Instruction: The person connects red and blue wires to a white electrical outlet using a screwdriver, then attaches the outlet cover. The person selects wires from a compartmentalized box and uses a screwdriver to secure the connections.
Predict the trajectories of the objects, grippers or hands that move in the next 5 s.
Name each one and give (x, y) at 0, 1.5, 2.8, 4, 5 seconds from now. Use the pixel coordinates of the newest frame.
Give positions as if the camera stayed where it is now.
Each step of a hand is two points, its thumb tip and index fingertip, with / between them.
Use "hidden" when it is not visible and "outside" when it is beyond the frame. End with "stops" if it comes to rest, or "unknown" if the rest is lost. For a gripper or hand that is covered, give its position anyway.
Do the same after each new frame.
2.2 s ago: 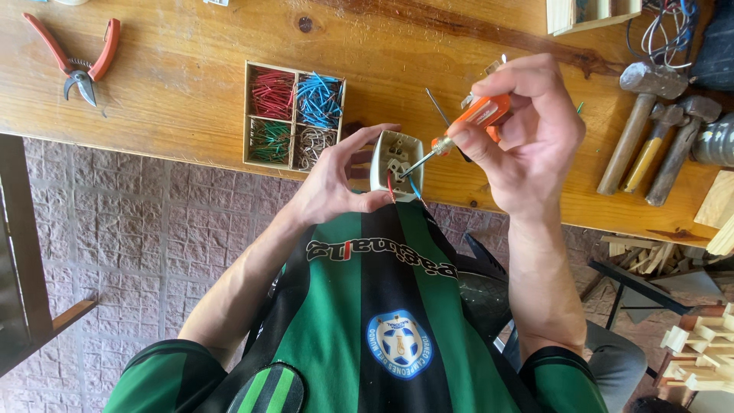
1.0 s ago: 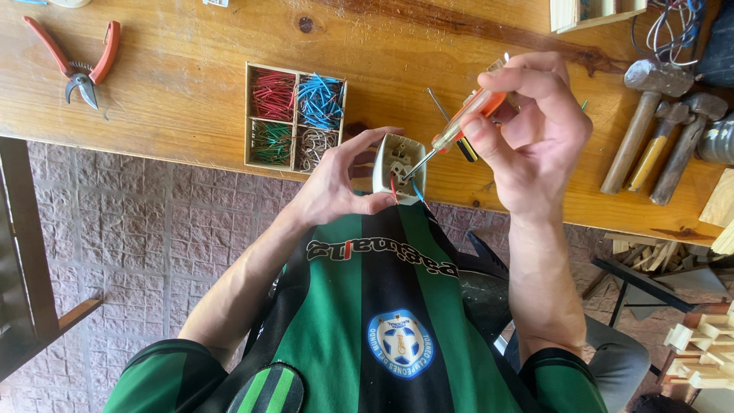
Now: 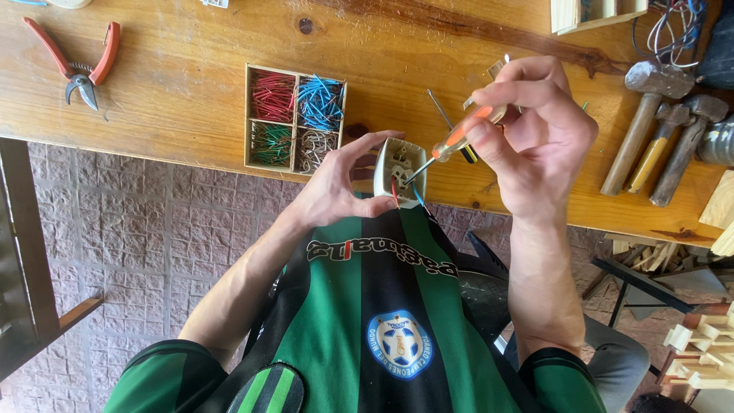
right hand: (471, 120)/(480, 99) (503, 117)/(493, 96) (483, 124)/(482, 89) (484, 118)/(511, 103) (475, 143)/(487, 120)

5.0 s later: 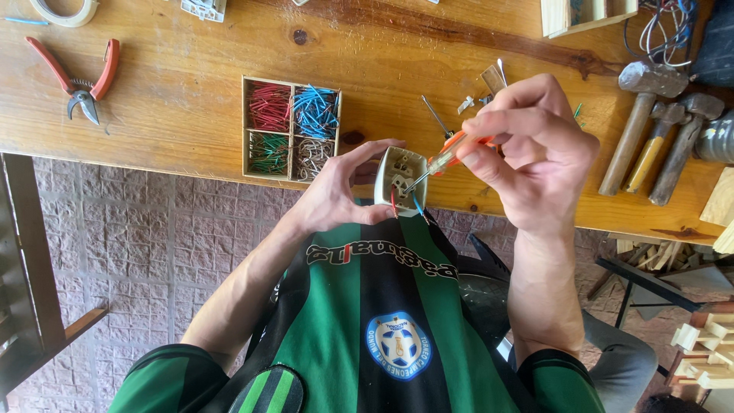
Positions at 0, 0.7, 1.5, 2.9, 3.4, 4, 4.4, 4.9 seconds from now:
orange and clear handled screwdriver: (448, 156) (455, 159) (455, 149) (464, 171) (451, 154) (471, 164) (454, 160) (459, 154)
right hand: (464, 150)/(475, 128) (457, 160)/(511, 142) (478, 139)/(483, 115) (482, 164)/(497, 134) (481, 148)/(479, 109) (460, 175)/(520, 118) (488, 153)/(478, 118) (467, 156)/(517, 85)

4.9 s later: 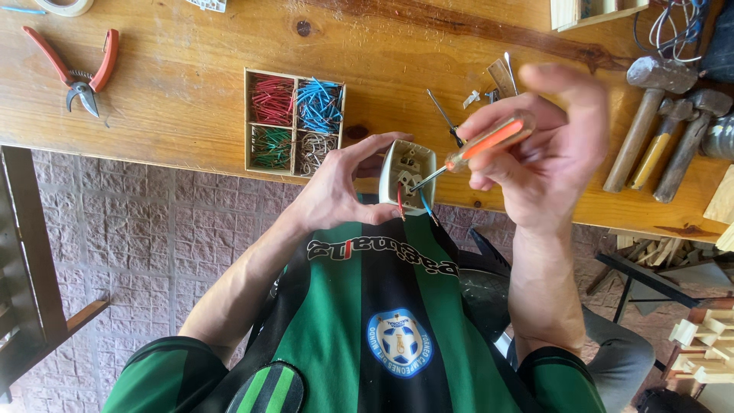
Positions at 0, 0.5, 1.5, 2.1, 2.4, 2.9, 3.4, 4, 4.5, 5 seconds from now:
orange and clear handled screwdriver: (469, 153) (466, 155) (473, 147) (469, 146) (466, 134) (464, 141) (468, 136) (474, 139) (466, 131) (467, 127)
right hand: (478, 154)/(532, 81) (460, 158)/(512, 108) (468, 160)/(522, 101) (476, 140)/(523, 97) (502, 124)/(514, 63) (463, 136)/(508, 100) (468, 129)/(487, 101) (487, 133)/(525, 96) (471, 131)/(497, 86) (495, 118)/(494, 73)

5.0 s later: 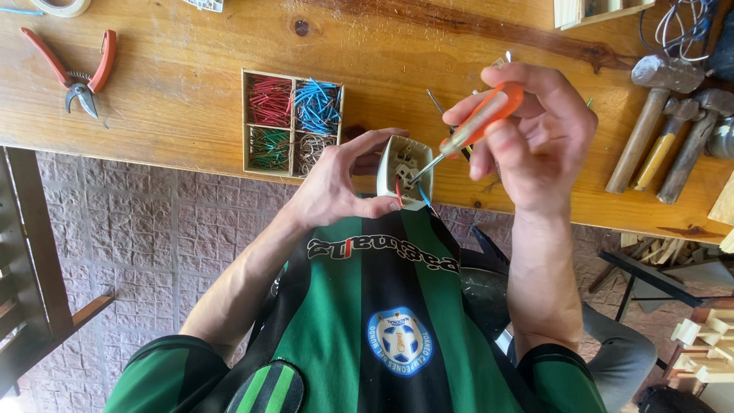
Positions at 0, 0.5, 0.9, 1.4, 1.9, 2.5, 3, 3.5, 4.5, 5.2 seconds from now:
white electrical outlet with red and blue wires: (405, 172) (406, 173) (409, 175) (411, 179) (412, 188) (410, 199) (407, 199) (405, 197) (404, 182) (403, 178)
left hand: (400, 208)/(403, 134) (402, 208)/(406, 136) (404, 212)/(406, 138) (405, 216)/(410, 141) (400, 225)/(414, 149) (399, 239)/(415, 157) (396, 235)/(410, 156) (396, 234)/(410, 158) (392, 228)/(399, 143) (393, 227)/(396, 138)
right hand: (490, 126)/(491, 79) (510, 128)/(507, 66) (476, 135)/(492, 80) (490, 166)/(513, 126) (484, 158)/(521, 110) (502, 160)/(501, 113) (506, 154)/(483, 121) (495, 144)/(505, 91) (439, 139)/(452, 137) (421, 170)/(423, 160)

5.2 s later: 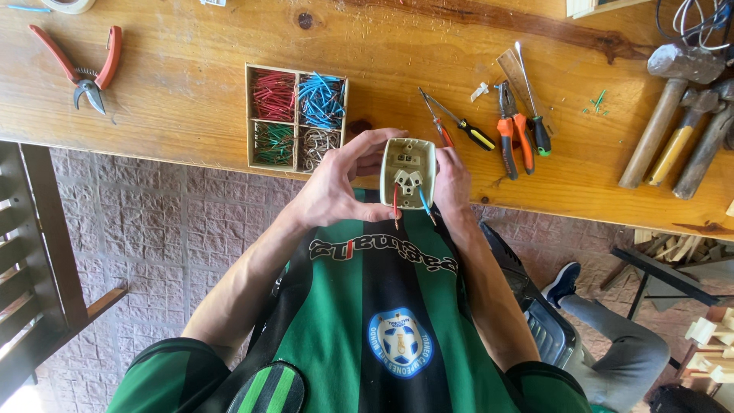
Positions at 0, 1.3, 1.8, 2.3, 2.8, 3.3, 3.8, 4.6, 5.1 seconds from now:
white electrical outlet with red and blue wires: (408, 173) (400, 152) (399, 155) (398, 154) (397, 158) (394, 156) (401, 156) (410, 159) (404, 147)
short white wire: hidden (432, 190) (418, 190) (414, 190) (413, 190) (407, 187) (414, 195) (421, 189) (420, 181)
left hand: (398, 223)/(402, 132) (397, 200)/(391, 112) (396, 202)/(392, 111) (397, 203)/(392, 109) (396, 207)/(393, 115) (394, 204)/(390, 114) (399, 199)/(399, 117) (405, 203)/(402, 126) (397, 186)/(400, 114)
right hand: (428, 165)/(431, 155) (437, 197)/(442, 191) (426, 192)/(426, 191) (424, 189)/(421, 191) (422, 189)/(422, 189) (416, 187)/(413, 188) (407, 187)/(414, 188) (419, 186)/(425, 192) (452, 196)/(454, 180)

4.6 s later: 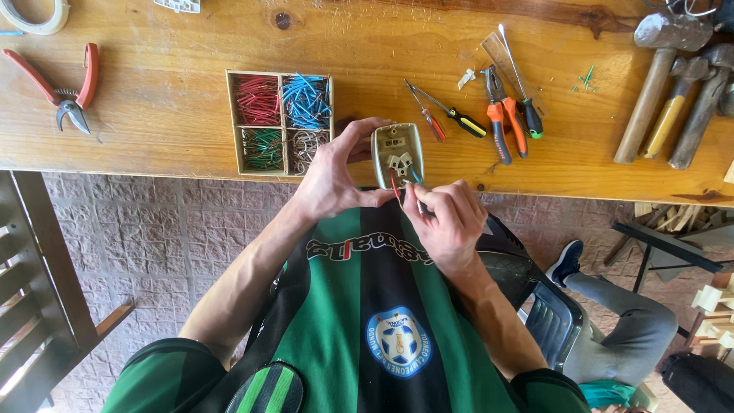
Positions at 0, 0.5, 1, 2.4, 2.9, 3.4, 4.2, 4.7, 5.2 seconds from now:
white electrical outlet with red and blue wires: (398, 156) (391, 144) (388, 135) (387, 127) (389, 130) (388, 133) stops
orange and clear handled screwdriver: (428, 115) (428, 115) (428, 115) (428, 115) (428, 115) (425, 120) (431, 159) (411, 161) (389, 168)
short white wire: (411, 186) (409, 177) (404, 160) (399, 148) (397, 150) (401, 158) (401, 158) (401, 158) hidden
left hand: (396, 201)/(387, 123) (387, 184)/(384, 111) (383, 170)/(378, 112) (382, 156)/(379, 109) (381, 152)/(383, 111) (376, 158)/(382, 111) (378, 158)/(392, 108) (377, 159)/(389, 111) (378, 159)/(389, 115)
right hand: (409, 182)/(415, 188) (443, 190)/(444, 172) (401, 161)/(404, 157) (393, 145)/(397, 143) (392, 155)/(399, 147) (424, 138)/(435, 123) (433, 154)/(439, 142) (413, 158)/(418, 143) (403, 171)/(390, 151)

